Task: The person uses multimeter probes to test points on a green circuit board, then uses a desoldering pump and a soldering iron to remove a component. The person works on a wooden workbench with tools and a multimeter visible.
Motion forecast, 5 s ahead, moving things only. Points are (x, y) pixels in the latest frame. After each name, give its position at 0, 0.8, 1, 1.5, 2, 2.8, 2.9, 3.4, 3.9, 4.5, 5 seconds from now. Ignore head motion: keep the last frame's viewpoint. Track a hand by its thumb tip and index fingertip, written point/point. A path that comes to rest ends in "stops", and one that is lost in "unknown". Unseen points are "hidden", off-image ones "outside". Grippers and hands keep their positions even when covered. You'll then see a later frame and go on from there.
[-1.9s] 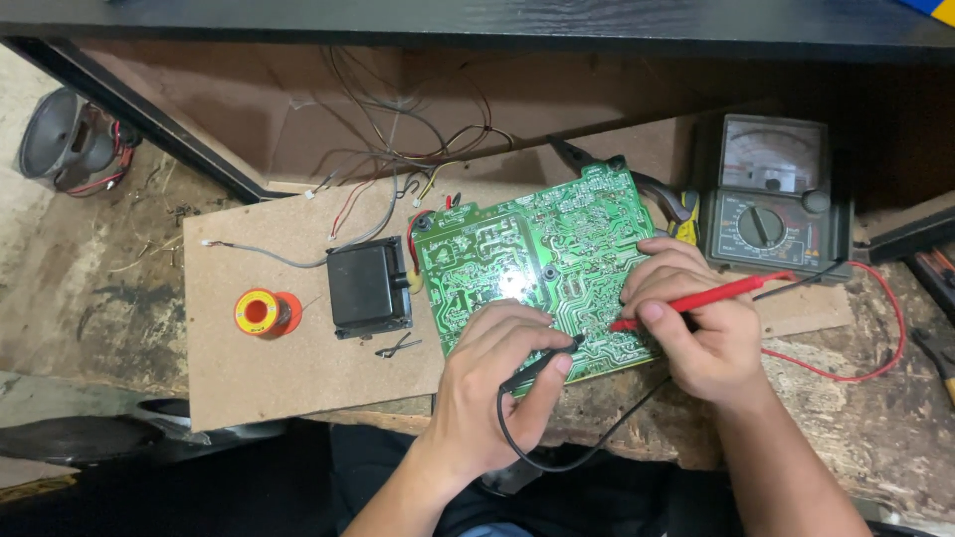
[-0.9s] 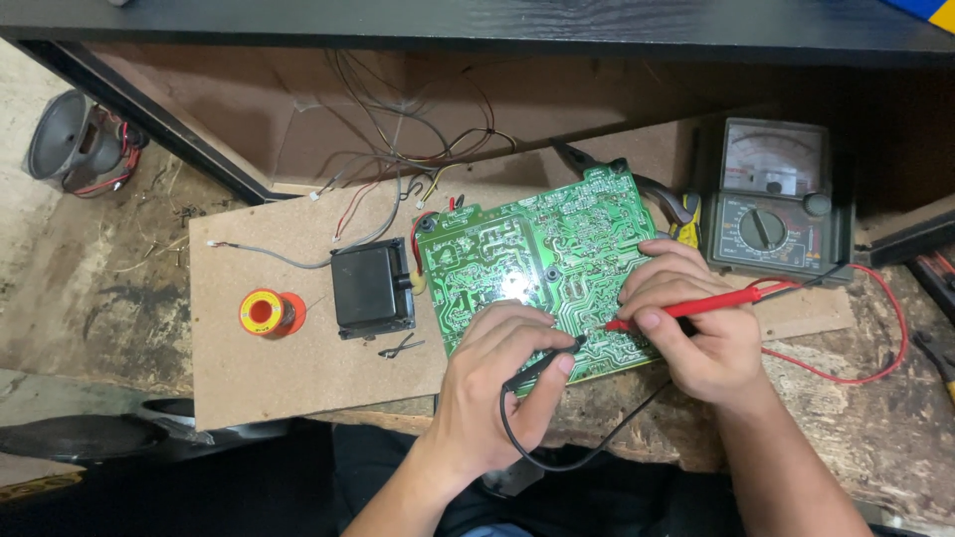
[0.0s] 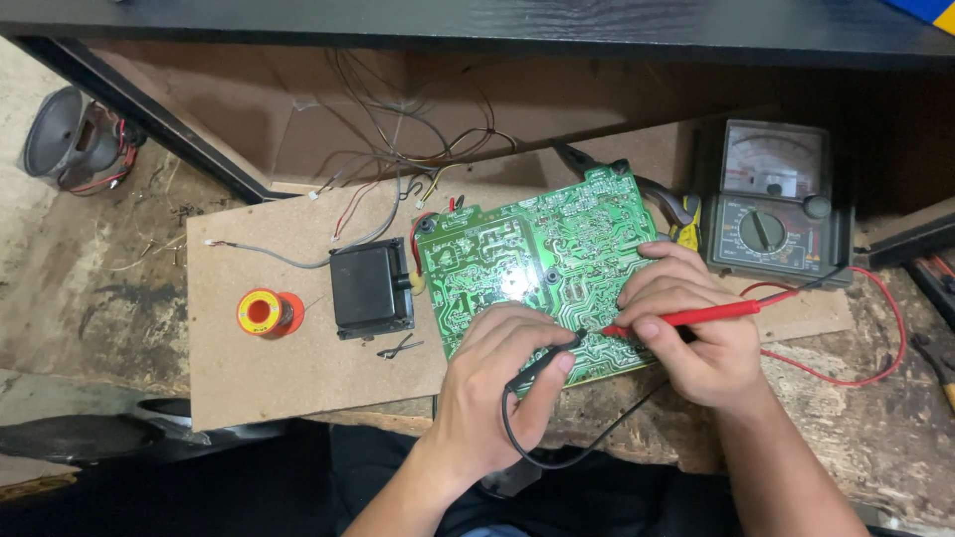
red multimeter probe: (685, 318) (684, 335) (687, 336) (688, 330) (692, 327) (711, 313) (706, 311) (715, 312) (756, 303) (734, 300) (731, 297)
right hand: (634, 322)/(619, 325) (630, 335)/(616, 331) (632, 334)/(618, 333) (635, 328)/(620, 328) (637, 328)/(625, 332) (663, 303)/(651, 319) (655, 300)/(645, 307) (670, 301)/(659, 313) (725, 288)/(699, 293) (694, 285)/(679, 313) (692, 283)/(676, 314)

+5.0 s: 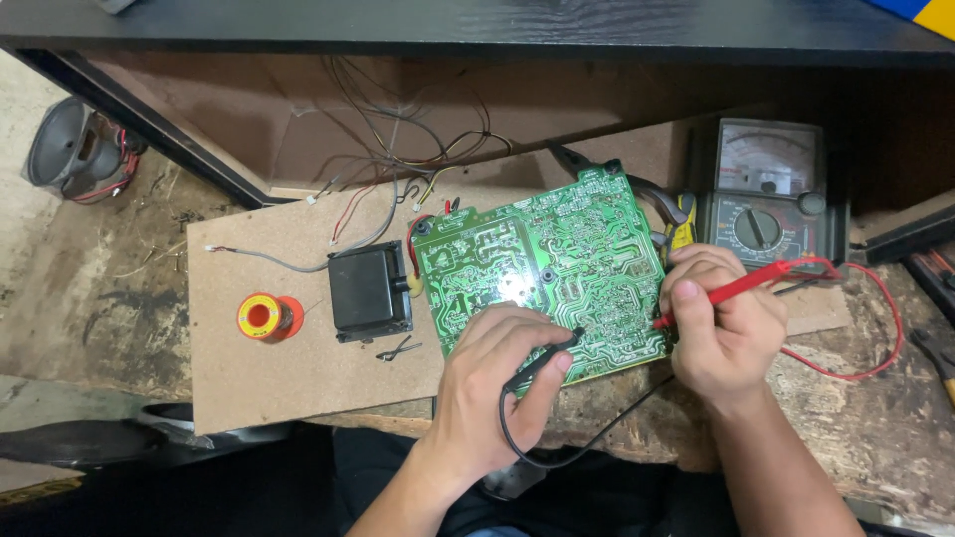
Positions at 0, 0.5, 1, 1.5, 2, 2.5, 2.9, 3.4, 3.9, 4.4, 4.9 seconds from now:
right hand: (684, 280)/(669, 311) (691, 276)/(673, 304) (690, 274)/(672, 302) (701, 271)/(680, 298) (702, 271)/(679, 297) (689, 279)/(673, 309) (691, 278)/(674, 305) (687, 279)/(674, 306) (693, 271)/(673, 297) (695, 270)/(678, 298) (688, 265)/(672, 284)

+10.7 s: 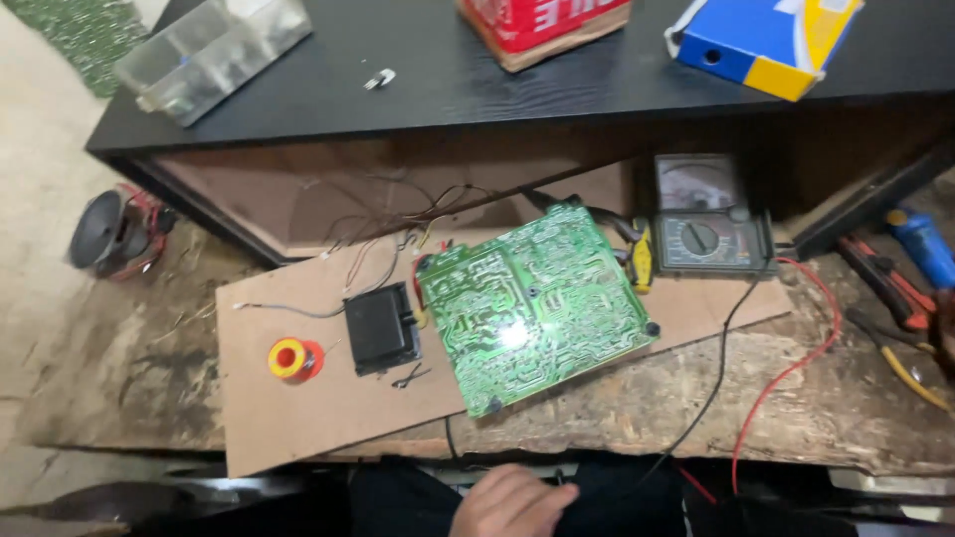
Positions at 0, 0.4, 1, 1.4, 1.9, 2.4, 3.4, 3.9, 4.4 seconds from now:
blue and yellow desoldering pump: (934, 260) (770, 400) outside outside (363, 291) (438, 210) (457, 209) (460, 210) (443, 213)
orange-handled soldering iron: hidden hidden (797, 424) (536, 487) (722, 386) (673, 445) (672, 443) (677, 438) (700, 432)
left hand: (572, 506)/(579, 490) outside/(694, 498) outside/(592, 510) (557, 504)/(557, 526) (333, 364)/(414, 265) (417, 225)/(450, 184) (442, 230)/(473, 187) (442, 230)/(476, 187) (428, 224)/(466, 199)

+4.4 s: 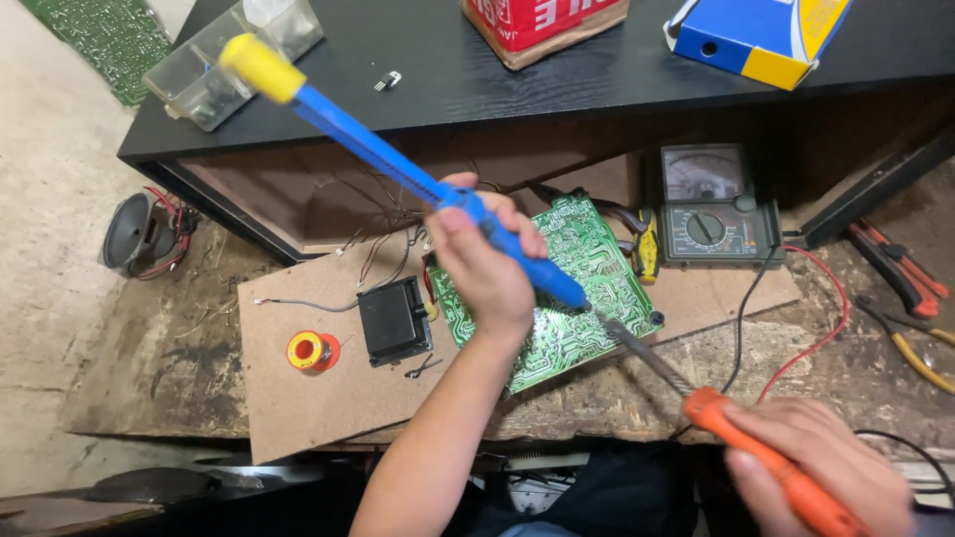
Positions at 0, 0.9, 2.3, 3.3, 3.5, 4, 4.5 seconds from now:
blue and yellow desoldering pump: (457, 201) (657, 510) (440, 202) (446, 203) (445, 201) (449, 208) (410, 280)
orange-handled soldering iron: (707, 409) (644, 439) (693, 404) (695, 406) (695, 405) (699, 403) (867, 428)
left hand: (443, 210)/(479, 186) (640, 490)/(630, 491) (419, 224)/(462, 171) (425, 224)/(468, 173) (424, 224)/(468, 172) (441, 224)/(478, 193) (391, 326)/(460, 254)
right hand: (731, 447)/(732, 413) (676, 514)/(643, 467) (713, 449)/(712, 419) (710, 452)/(706, 422) (711, 452)/(705, 422) (717, 446)/(712, 417) (812, 425)/(829, 440)

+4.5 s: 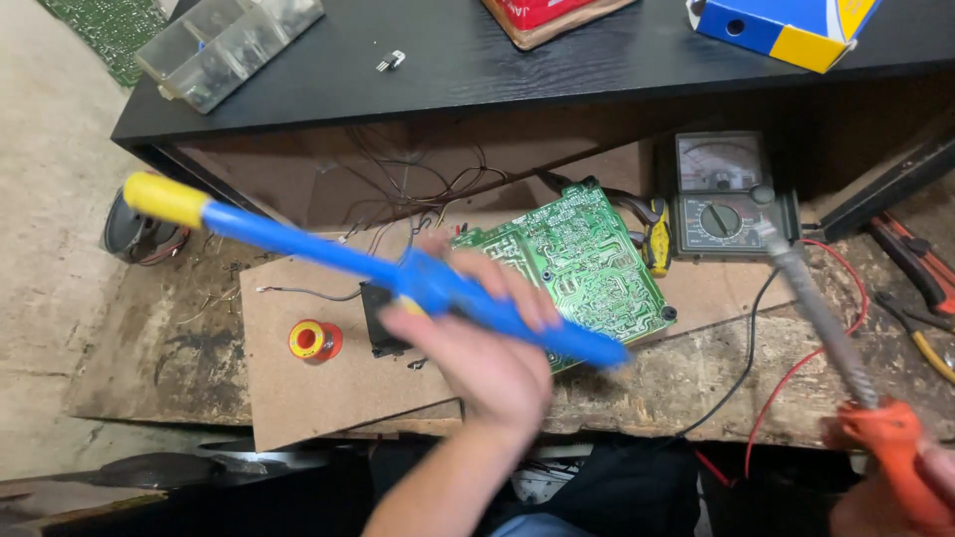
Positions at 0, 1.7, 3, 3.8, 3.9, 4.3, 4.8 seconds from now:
orange-handled soldering iron: (880, 427) (893, 317) (697, 204) (696, 203) (695, 203) (696, 203) (746, 202)
left hand: (395, 327)/(467, 251) (537, 386)/(519, 328) (534, 366)/(521, 326) stops
right hand: (824, 423)/(841, 438) (906, 319)/(911, 331) (713, 179)/(706, 178) (711, 177)/(708, 177) (710, 177)/(708, 177) (708, 175)/(708, 176) (764, 162)/(753, 178)

